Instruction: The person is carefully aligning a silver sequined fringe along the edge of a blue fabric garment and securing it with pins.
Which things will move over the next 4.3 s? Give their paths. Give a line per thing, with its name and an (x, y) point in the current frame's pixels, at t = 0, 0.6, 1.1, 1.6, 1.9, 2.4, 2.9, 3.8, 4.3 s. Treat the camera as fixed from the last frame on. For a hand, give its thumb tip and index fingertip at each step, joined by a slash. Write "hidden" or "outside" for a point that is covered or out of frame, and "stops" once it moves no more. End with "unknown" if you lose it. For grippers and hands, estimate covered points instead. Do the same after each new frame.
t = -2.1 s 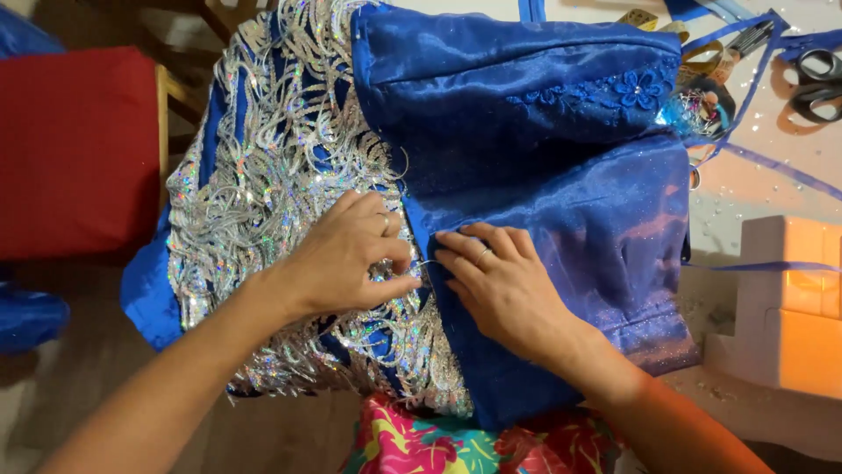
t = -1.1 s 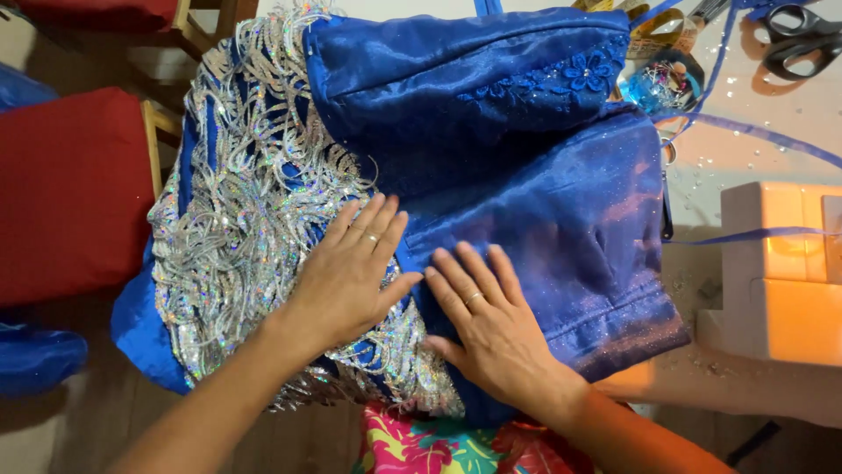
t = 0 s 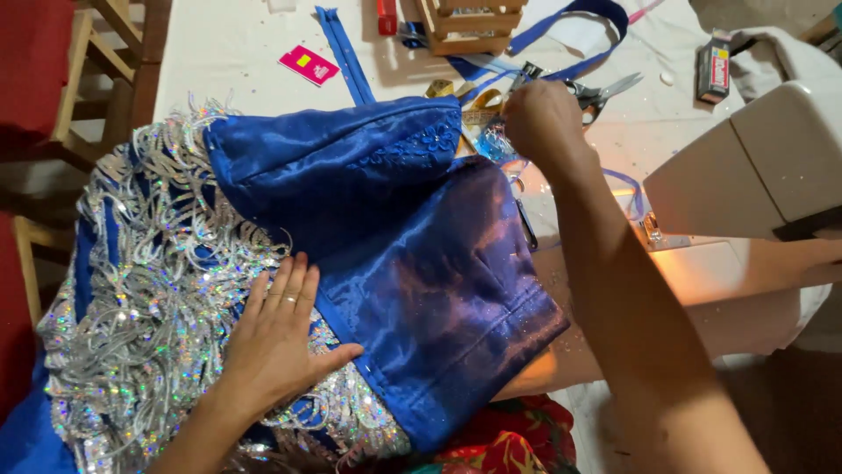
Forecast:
blue satin garment with silver sequined fringe: (305, 270) (301, 283) (310, 281) (294, 279) (296, 279) (300, 275) (301, 275) (299, 278) (296, 292)
small sewing pin: hidden hidden hidden hidden (339, 325) (334, 319) (335, 321) (329, 326) (325, 334)
left hand: (360, 351)/(311, 266) (358, 352)/(306, 269) (358, 352)/(307, 270) (316, 336)/(301, 302) (332, 359)/(320, 328) (335, 360)/(321, 322) (336, 355)/(328, 317) (332, 358)/(327, 319) (335, 359)/(326, 328)
right hand: (536, 115)/(524, 136) (509, 132)/(521, 123) (516, 138)/(518, 130) (526, 139)/(522, 144) (358, 312)/(352, 308) (348, 318)/(343, 314) (352, 317)/(347, 316) (334, 326)/(349, 328) (329, 344)/(345, 342)

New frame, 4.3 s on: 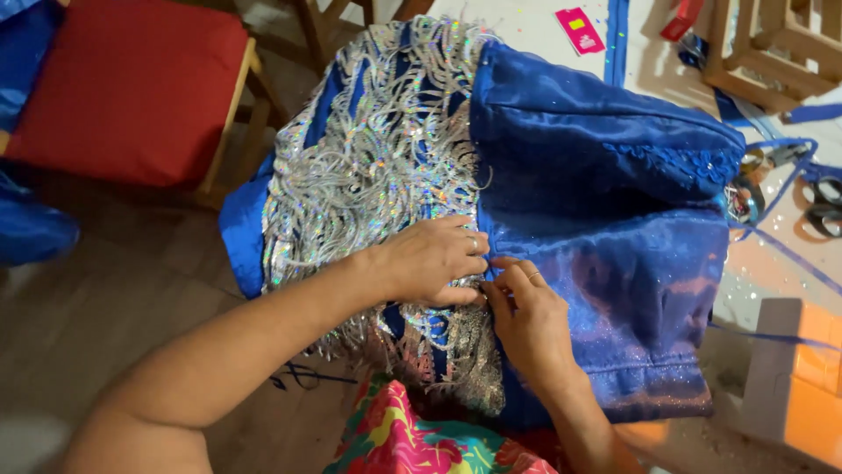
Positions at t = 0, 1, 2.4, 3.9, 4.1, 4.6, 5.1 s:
blue satin garment with silver sequined fringe: (480, 224) (489, 230) (513, 239) stops
small sewing pin: (487, 274) hidden (493, 274) (513, 284) (515, 286) (511, 286) (505, 283)
left hand: (478, 299)/(481, 269) (295, 275)/(280, 290) (525, 247)/(442, 227) (521, 242)/(439, 237) (527, 247)/(446, 244) (536, 250)/(468, 240) (529, 252)/(467, 237)
right hand: (485, 284)/(500, 291) (491, 284)/(498, 287) (493, 283)/(508, 295) (522, 290)/(529, 300) (523, 289)/(527, 298) (512, 289)/(523, 300) (507, 286)/(518, 297)

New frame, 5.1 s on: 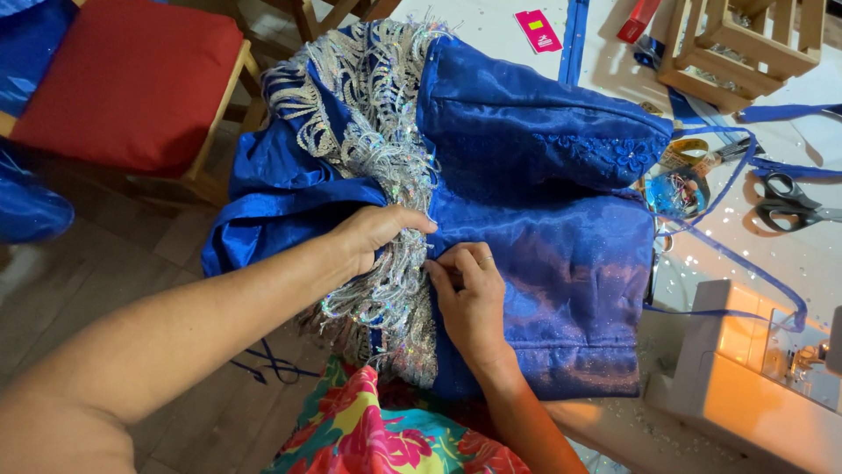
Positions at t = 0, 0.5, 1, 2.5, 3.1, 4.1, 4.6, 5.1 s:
blue satin garment with silver sequined fringe: (441, 211) (438, 211) (437, 212) (437, 213) (437, 213) (422, 210) (421, 206) (418, 218)
left hand: (446, 222)/(405, 216) (452, 221)/(405, 220) (451, 224)/(407, 220) (445, 228)/(409, 221) (447, 224)/(407, 219) (224, 247)/(248, 225) (284, 334)/(281, 310) (271, 337)/(275, 312)
right hand: (433, 259)/(442, 269) (432, 259)/(439, 269) (433, 257)/(438, 267) (428, 259)/(439, 269) (432, 250)/(436, 266) (596, 289)/(617, 262) (606, 310)/(647, 284) (643, 341)/(625, 313)

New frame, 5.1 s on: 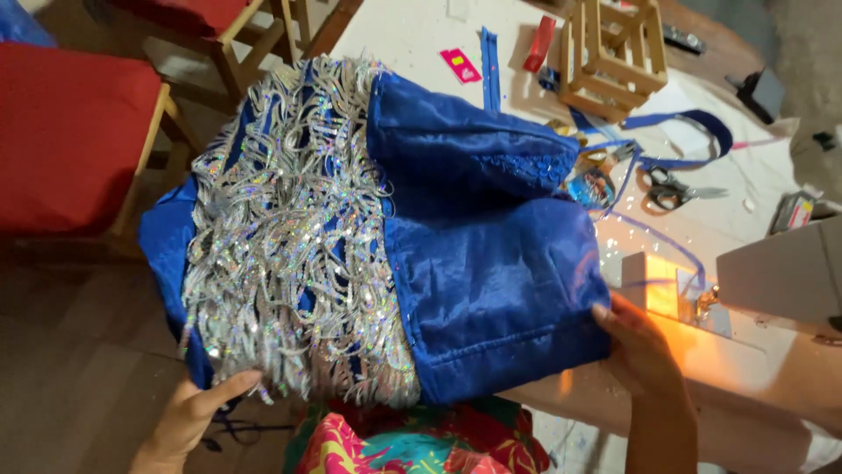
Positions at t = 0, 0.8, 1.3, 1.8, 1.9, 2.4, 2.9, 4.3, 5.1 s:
blue satin garment with silver sequined fringe: (388, 237) (347, 185) outside (502, 50) (480, 106) (417, 246) (403, 241) (407, 231) (414, 224)
left hand: (256, 377)/(255, 353) outside/(79, 144) outside unknown
right hand: (596, 310)/(577, 291) (580, 88)/(573, 95) outside outside (821, 23)/outside (557, 229)/(562, 220) (585, 177)/(601, 185) outside/(666, 444) (475, 275)/(479, 273)

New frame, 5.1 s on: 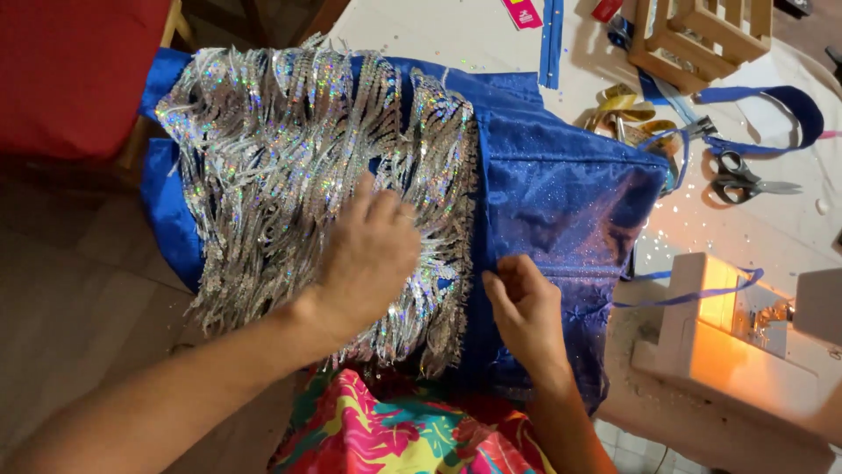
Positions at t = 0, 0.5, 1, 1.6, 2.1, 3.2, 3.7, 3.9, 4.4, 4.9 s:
blue satin garment with silver sequined fringe: (428, 211) (425, 206) (425, 216) (424, 213) (422, 217) (424, 214) (424, 220) (421, 221) (413, 215) (413, 222)
left hand: (411, 244)/(401, 237) (441, 279)/(420, 247) (488, 192)/(489, 197) (490, 178)/(481, 190) (484, 190)/(490, 195) (491, 183)/(482, 201) (491, 205)/(485, 214) (480, 203)/(472, 211) (458, 194)/(455, 198) (459, 185)/(466, 155)
right hand: (490, 278)/(494, 275) (457, 325)/(474, 304) (491, 290)/(500, 290) (473, 246)/(485, 258) (472, 238)/(491, 238) (481, 234)/(491, 242) (474, 246)/(483, 241) (467, 256)/(471, 240) (463, 257)/(455, 239) (461, 263)/(450, 234)

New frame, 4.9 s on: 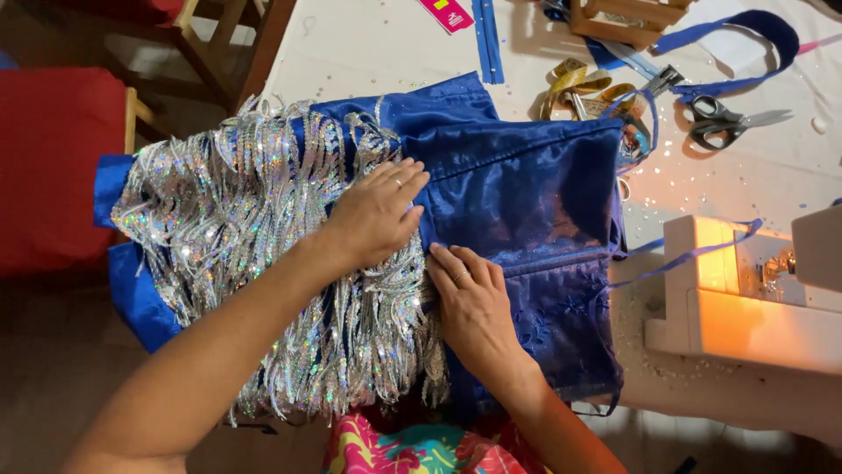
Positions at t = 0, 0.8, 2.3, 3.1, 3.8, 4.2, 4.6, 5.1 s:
left hand: (425, 209)/(427, 175) (418, 231)/(419, 199) (435, 236)/(424, 215) (442, 250)/(421, 216) (432, 254)/(412, 183) (432, 254)/(404, 180) (434, 253)/(405, 161) (423, 249)/(404, 159)
right hand: (444, 287)/(427, 261) (446, 292)/(433, 275) (438, 277)/(430, 269) (447, 205)/(433, 172) (425, 208)/(418, 191) (425, 213)/(418, 189) (418, 200)/(429, 167) (410, 197)/(423, 153)

